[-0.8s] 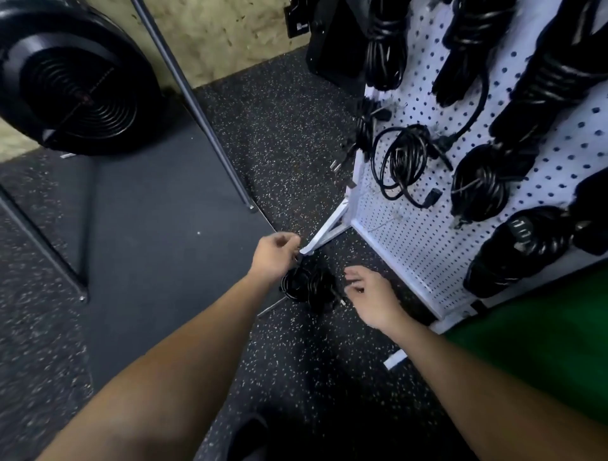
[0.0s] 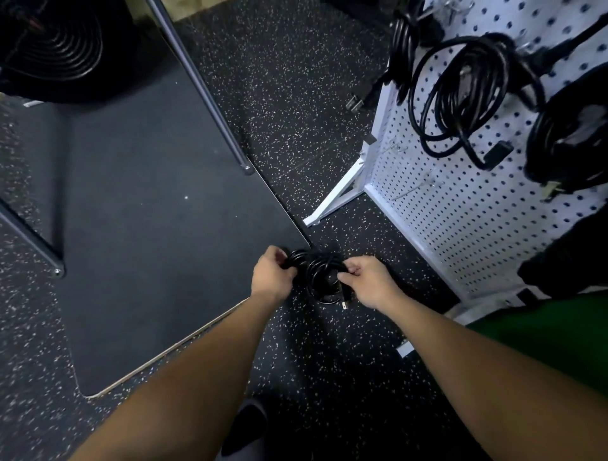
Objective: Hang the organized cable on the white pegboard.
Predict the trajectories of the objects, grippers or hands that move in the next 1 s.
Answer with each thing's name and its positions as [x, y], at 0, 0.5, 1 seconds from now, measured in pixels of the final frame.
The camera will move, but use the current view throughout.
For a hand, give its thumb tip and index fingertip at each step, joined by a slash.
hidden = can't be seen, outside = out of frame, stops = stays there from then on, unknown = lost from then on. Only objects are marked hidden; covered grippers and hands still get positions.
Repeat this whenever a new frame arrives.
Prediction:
small coiled black cable: [300, 265] [320, 223] [357, 171]
coiled black power cord: [329, 278] [375, 245] [393, 211]
left hand: [296, 271]/[286, 261] [309, 222]/[305, 212] [342, 168]/[349, 159]
right hand: [340, 276]/[340, 268] [392, 248]/[398, 241] [411, 217]/[418, 215]

